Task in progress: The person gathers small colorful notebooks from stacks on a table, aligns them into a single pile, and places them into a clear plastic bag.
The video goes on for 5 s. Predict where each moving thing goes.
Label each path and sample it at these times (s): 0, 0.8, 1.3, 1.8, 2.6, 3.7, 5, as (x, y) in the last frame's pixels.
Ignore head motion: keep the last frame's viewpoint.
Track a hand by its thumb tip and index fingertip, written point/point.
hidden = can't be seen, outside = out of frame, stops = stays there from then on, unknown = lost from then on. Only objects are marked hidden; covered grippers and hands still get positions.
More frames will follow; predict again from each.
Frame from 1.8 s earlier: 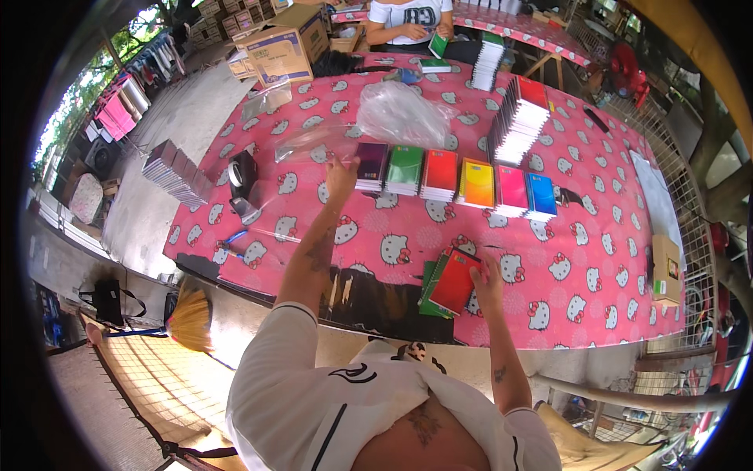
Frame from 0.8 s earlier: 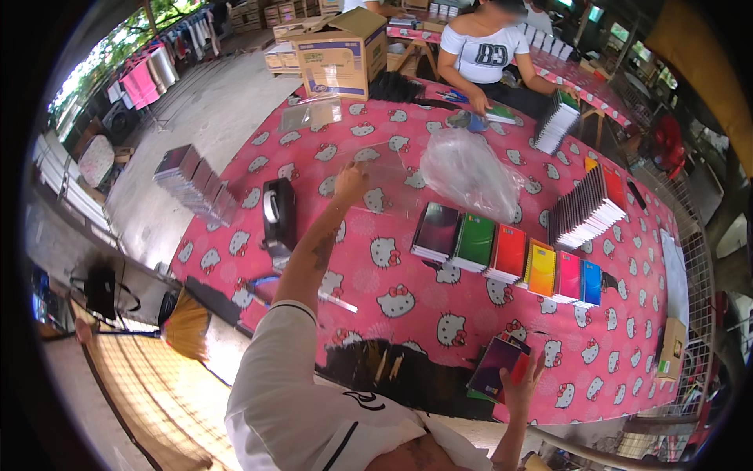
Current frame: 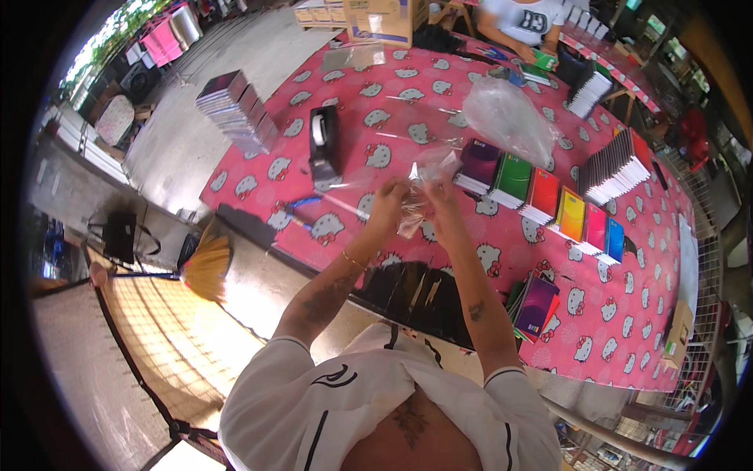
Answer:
pile of small colorful spiral notebooks: (534, 309) (534, 309) (534, 309) (528, 299) (510, 317) (516, 316) (414, 221)
clear plastic wrapping sheet: (418, 188) (403, 212) (418, 210) (410, 218) stops
blue pen: (305, 201) (302, 204) (337, 227) stops
left hand: (400, 180)/(407, 183) (296, 224)/(299, 210) (325, 252)/(336, 244) (517, 287)/(510, 281) (487, 325)/(508, 287) (500, 336)/(528, 295) (391, 196)/(391, 211)
right hand: (426, 185)/(438, 175) (382, 254)/(400, 216) (384, 248)/(404, 216) (539, 285)/(538, 288) (526, 342)/(542, 295) (492, 321)/(518, 297) (441, 232)/(441, 231)

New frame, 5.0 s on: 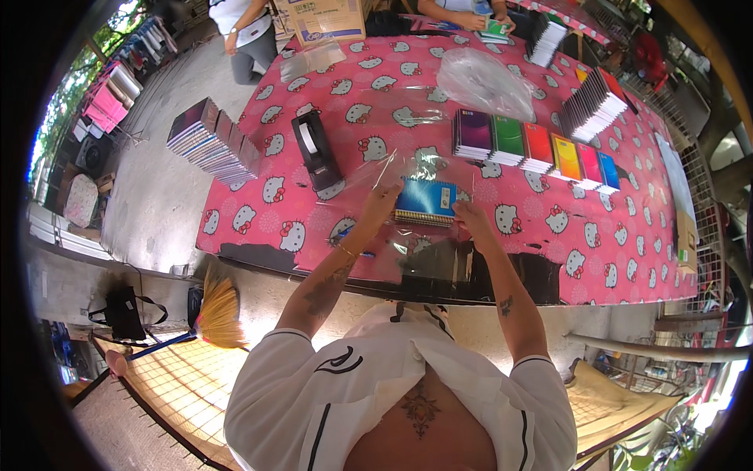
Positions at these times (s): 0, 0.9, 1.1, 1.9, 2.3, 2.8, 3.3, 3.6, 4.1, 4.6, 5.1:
left hand: (398, 183)/(400, 199) (389, 194)/(388, 193) (388, 186)/(384, 192) (426, 159)/(426, 156) (420, 179)/(420, 177) (423, 201)/(422, 201) (421, 209)/(425, 196) (385, 204)/(385, 189) (321, 164)/(318, 167) (304, 184)/(303, 189) (418, 205)/(401, 204)
right hand: (455, 205)/(453, 204) (435, 226)/(435, 213) (401, 280)/(397, 262) (411, 236)/(413, 211) (409, 236)/(410, 208) (401, 237)/(404, 211) (428, 218)/(430, 193) (435, 223)/(435, 201) (439, 225)/(439, 205) (434, 224)/(433, 206) (430, 227)/(431, 208)

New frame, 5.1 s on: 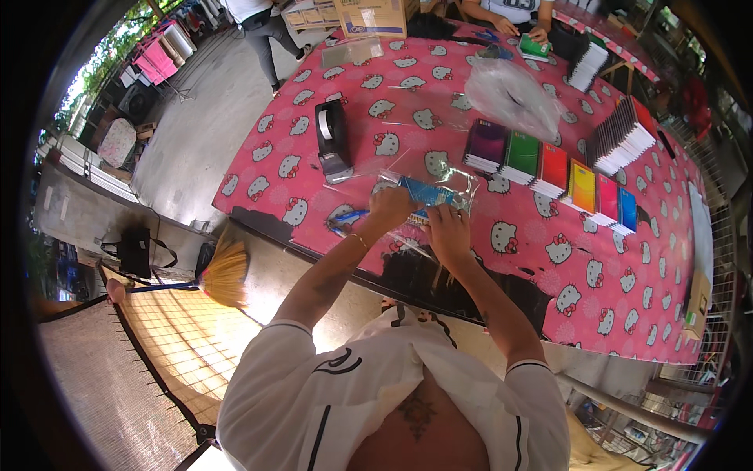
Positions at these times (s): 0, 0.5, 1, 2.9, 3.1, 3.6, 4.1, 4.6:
left hand: (419, 205)/(404, 201) (420, 246)/(424, 234) (397, 202)/(404, 187) (408, 192)/(415, 186) (421, 191)/(428, 185) (431, 197)/(432, 172) (424, 209)/(430, 186) (435, 198)/(435, 181)
right hand: (425, 229)/(429, 210) (437, 183)/(438, 180) (456, 211)/(456, 189) (440, 207)/(450, 181) (456, 226)/(465, 199) (453, 241)/(454, 224) (440, 223)/(444, 188) (444, 204)/(449, 181)

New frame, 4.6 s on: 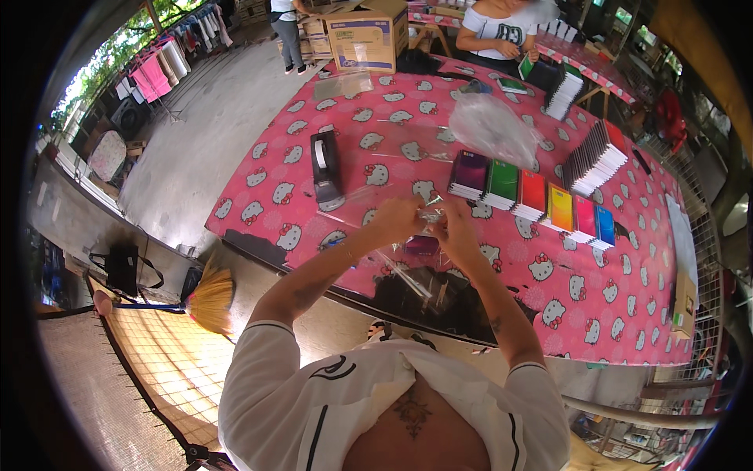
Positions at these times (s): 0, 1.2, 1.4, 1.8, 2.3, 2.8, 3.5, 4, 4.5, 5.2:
pile of small colorful spiral notebooks: (424, 237) (422, 235) (423, 233) (430, 235) (437, 224) (426, 240) (415, 240) (437, 241) (428, 242) (430, 246)
clear plastic wrapping sheet: (428, 221) (425, 223) (433, 225) (440, 229) (442, 222) (427, 234) (410, 227) (438, 231) stops
left hand: (423, 224)/(423, 209) (379, 196)/(376, 193) (424, 215)/(424, 207) (431, 196)/(424, 178) (425, 248)/(413, 214) (324, 181)/(320, 177) (361, 199)/(366, 189) (425, 219)/(434, 216) (439, 209)/(435, 178) (425, 245)/(430, 233)
right hand: (431, 230)/(436, 208) (433, 228)/(442, 213) (431, 227)/(442, 211) (440, 254)/(446, 246) (443, 249)/(445, 231) (442, 223)/(448, 207) (410, 236)/(416, 218) (443, 262)/(452, 238) (432, 251)/(435, 229) (438, 245)/(446, 215)

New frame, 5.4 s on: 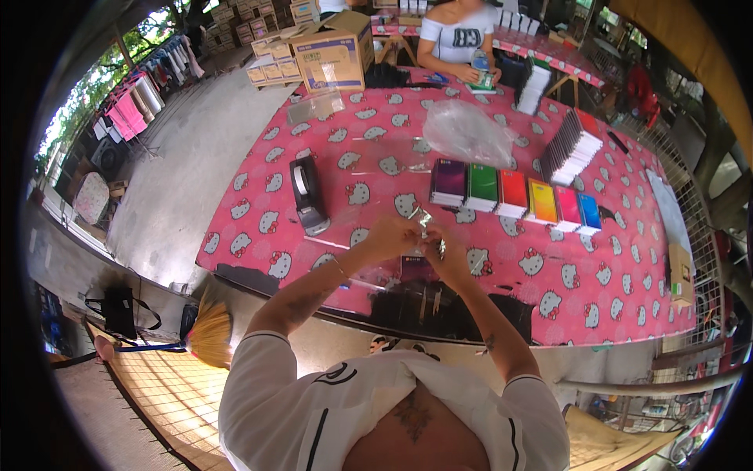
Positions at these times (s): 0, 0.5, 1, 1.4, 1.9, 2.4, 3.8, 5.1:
pile of small colorful spiral notebooks: (416, 259) (414, 251) (415, 250) (418, 253) (417, 252) (322, 209) (238, 223) (238, 223)
clear plastic wrapping sheet: (421, 239) (414, 240) (411, 239) (417, 241) (417, 240) (322, 209) (238, 223) (238, 223)
clear plastic wrapping sheet: hidden hidden hidden hidden (364, 254) (397, 253) (363, 240) (353, 234)
blue pen: (334, 262) (334, 262) (334, 262) (334, 262) (334, 262) (334, 262) (305, 217) (331, 263)
left hand: (418, 241)/(418, 234) (344, 207)/(330, 196) (298, 218)/(298, 217) (392, 219)/(391, 215) (415, 229)/(418, 234) (304, 212)/(305, 215) (309, 230)/(308, 227) (366, 86)/(341, 45)
right hand: (425, 248)/(429, 227) (424, 241)/(427, 229) (423, 240)/(420, 221) (425, 240)/(427, 219) (431, 241)/(434, 227) (430, 297)/(438, 268) (384, 295)/(371, 291) (400, 282)/(395, 258)

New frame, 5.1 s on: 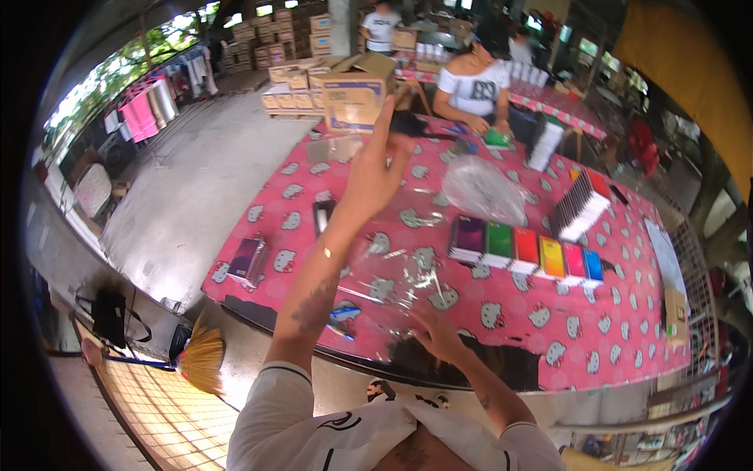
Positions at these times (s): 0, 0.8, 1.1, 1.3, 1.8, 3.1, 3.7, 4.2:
clear plastic wrapping sheet: (398, 294) (571, 259) stops
blue spiral notebook: (592, 265) (604, 263) (571, 323) stops
pink spiral notebook: (573, 260) (578, 257) (534, 340) (540, 330) hidden hidden hidden hidden
yellow spiral notebook: (551, 257) (551, 257) (551, 257) (556, 254) (548, 331) stops
red spiral notebook: (525, 246) (525, 246) (525, 246) (535, 243) (537, 338) hidden hidden hidden
red spiral notebook: hidden hidden hidden hidden (517, 245) (517, 245) (533, 239) (521, 285)
pink spiral notebook: hidden hidden (605, 255) (605, 255) (605, 255) (576, 258) (583, 255) (575, 256)
left hand: (410, 147)/(390, 101) (572, 279)/(578, 267) (544, 313)/(542, 309) (536, 275)/(535, 266) (548, 314)/(542, 307) (538, 290)/(538, 276) (530, 236)/(528, 230) (516, 278)/(512, 271)
right hand: (415, 333)/(411, 310) (593, 292)/(595, 285) (561, 314)/(561, 301) (556, 273)/(555, 260) (559, 280)/(561, 267) (565, 283)/(561, 270) (576, 271)/(578, 262) (564, 267)/(566, 262)

